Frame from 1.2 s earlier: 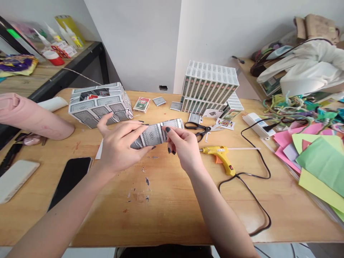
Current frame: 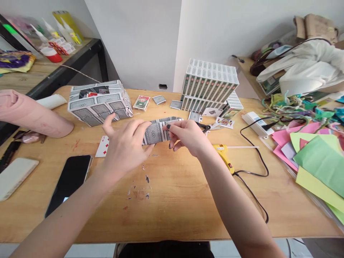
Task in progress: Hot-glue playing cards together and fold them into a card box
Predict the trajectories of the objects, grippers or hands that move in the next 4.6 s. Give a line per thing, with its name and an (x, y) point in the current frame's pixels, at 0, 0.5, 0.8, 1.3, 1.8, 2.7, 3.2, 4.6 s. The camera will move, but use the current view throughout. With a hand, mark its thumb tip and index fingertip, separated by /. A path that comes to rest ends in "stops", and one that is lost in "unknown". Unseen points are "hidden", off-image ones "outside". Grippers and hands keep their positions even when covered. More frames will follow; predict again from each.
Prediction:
right hand: (168, 131)/(172, 137) (167, 139)/(164, 141) (154, 139)/(167, 133) (151, 138)/(168, 130) (154, 139)/(171, 132) (155, 140)/(171, 133) (156, 140)/(167, 129) (160, 141)/(171, 132)

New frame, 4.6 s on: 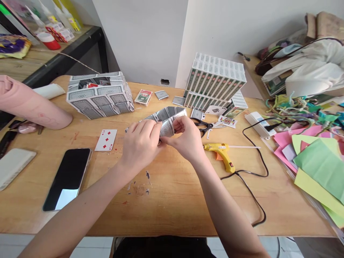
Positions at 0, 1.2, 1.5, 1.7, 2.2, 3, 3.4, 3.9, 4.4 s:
left hand: (159, 135)/(162, 126) (159, 137)/(163, 123) (163, 138)/(162, 125) (165, 138)/(164, 125) (165, 138)/(165, 125) (162, 138)/(163, 123) (160, 140)/(160, 127) (153, 141)/(159, 136) (153, 142)/(160, 138)
right hand: (162, 137)/(174, 129) (164, 137)/(174, 121) (169, 134)/(180, 124) (170, 134)/(183, 124) (171, 134)/(185, 126) (175, 128)/(181, 122) (179, 131)/(181, 130) (169, 139)/(174, 135) (167, 142)/(172, 138)

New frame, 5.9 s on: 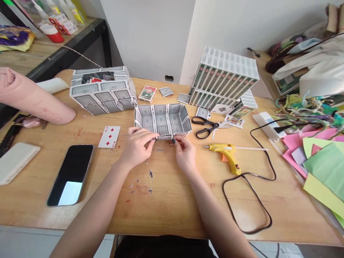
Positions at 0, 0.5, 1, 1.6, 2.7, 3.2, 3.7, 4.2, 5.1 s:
left hand: (153, 138)/(159, 138) (153, 138)/(159, 137) (156, 140)/(162, 139) (159, 138)/(165, 135) (161, 142)/(169, 137) (161, 143)/(171, 137) (161, 143)/(170, 138) (157, 141)/(165, 138) (158, 141)/(164, 136)
right hand: (175, 141)/(172, 140) (172, 140)/(170, 139) (174, 139)/(172, 141) (172, 139)/(177, 132) (168, 141)/(177, 133) (169, 141)/(178, 134) (168, 141)/(178, 136) stops

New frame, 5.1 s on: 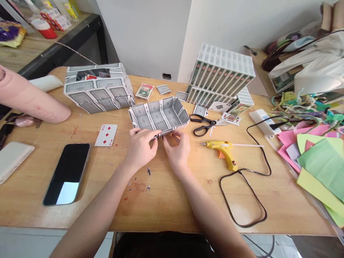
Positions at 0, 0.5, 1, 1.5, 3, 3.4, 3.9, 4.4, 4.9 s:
open playing-card tray: (159, 118) (160, 118) (159, 117) (159, 116) (168, 125) (171, 124) (178, 130) (171, 138) (164, 144)
left hand: (155, 138)/(162, 134) (157, 139)/(163, 135) (158, 139)/(165, 135) (157, 139)/(164, 135) (142, 125)/(146, 119) (159, 142)/(158, 111) (160, 138)/(169, 112) (152, 136)/(145, 121) (152, 143)/(144, 125)
right hand: (165, 138)/(173, 134) (166, 138)/(174, 133) (164, 137)/(174, 131) (164, 137)/(173, 131) (177, 139)/(204, 104) (180, 141)/(191, 112) (177, 148)/(187, 114) (168, 149)/(177, 126) (160, 156)/(168, 135)

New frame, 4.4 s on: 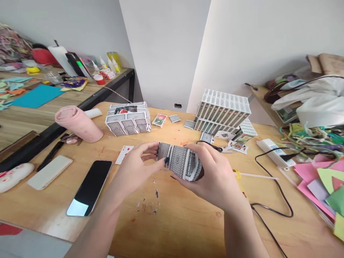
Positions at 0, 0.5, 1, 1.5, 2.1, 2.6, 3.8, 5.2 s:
open playing-card tray: (180, 161) (174, 166) (173, 166) (181, 153) (182, 153) (182, 154) (183, 155) (183, 152)
left hand: (165, 159)/(160, 145) (164, 164)/(159, 149) (163, 163)/(156, 151) (168, 153)/(163, 141) (170, 155)/(166, 145) (169, 157)/(166, 146) (166, 161)/(172, 151) (165, 162)/(166, 145)
right hand: (177, 171)/(184, 152) (171, 176)/(177, 159) (170, 176)/(178, 158) (179, 163)/(179, 151) (182, 161)/(180, 150) (181, 164)/(180, 154) (174, 170)/(169, 163) (172, 171)/(166, 169)

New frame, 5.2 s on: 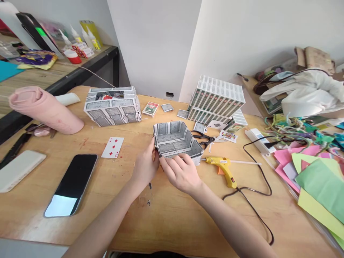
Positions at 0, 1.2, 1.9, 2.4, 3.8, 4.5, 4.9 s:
right hand: (166, 163)/(160, 161) (173, 165)/(170, 161) (174, 164)/(171, 161) (174, 164)/(172, 159) (171, 163)/(172, 153) stops

